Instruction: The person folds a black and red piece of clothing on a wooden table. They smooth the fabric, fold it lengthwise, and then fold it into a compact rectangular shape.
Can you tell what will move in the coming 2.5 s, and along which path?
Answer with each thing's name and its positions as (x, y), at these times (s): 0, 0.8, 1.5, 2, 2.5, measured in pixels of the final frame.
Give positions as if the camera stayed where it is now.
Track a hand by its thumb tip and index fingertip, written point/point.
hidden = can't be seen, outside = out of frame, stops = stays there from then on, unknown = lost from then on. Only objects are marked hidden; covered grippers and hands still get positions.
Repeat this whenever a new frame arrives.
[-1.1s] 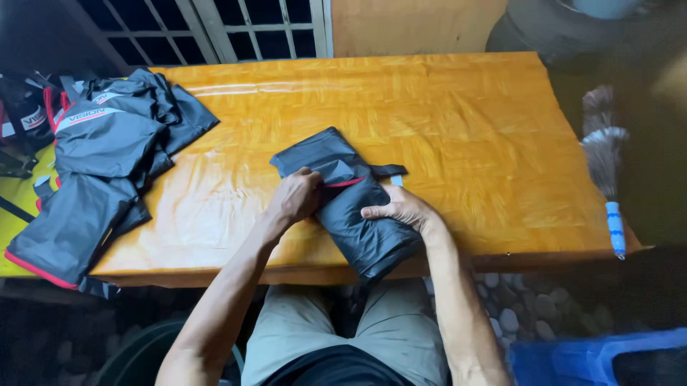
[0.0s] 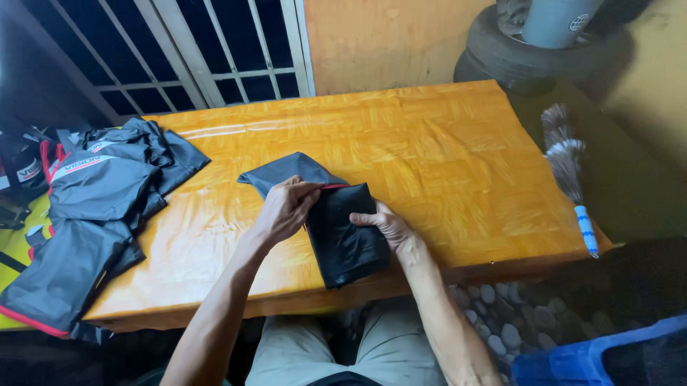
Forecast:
dark gray pouch with red trim: (290, 175) (322, 146) (315, 152) (330, 158) (343, 199)
left hand: (316, 193)/(324, 188) (327, 178)/(329, 172) (348, 195)/(349, 189) (337, 201)/(326, 190) (333, 243)/(329, 224)
right hand: (338, 216)/(342, 190) (331, 217)/(347, 184) (352, 210)/(359, 177) (345, 214)/(372, 181) (359, 244)/(369, 220)

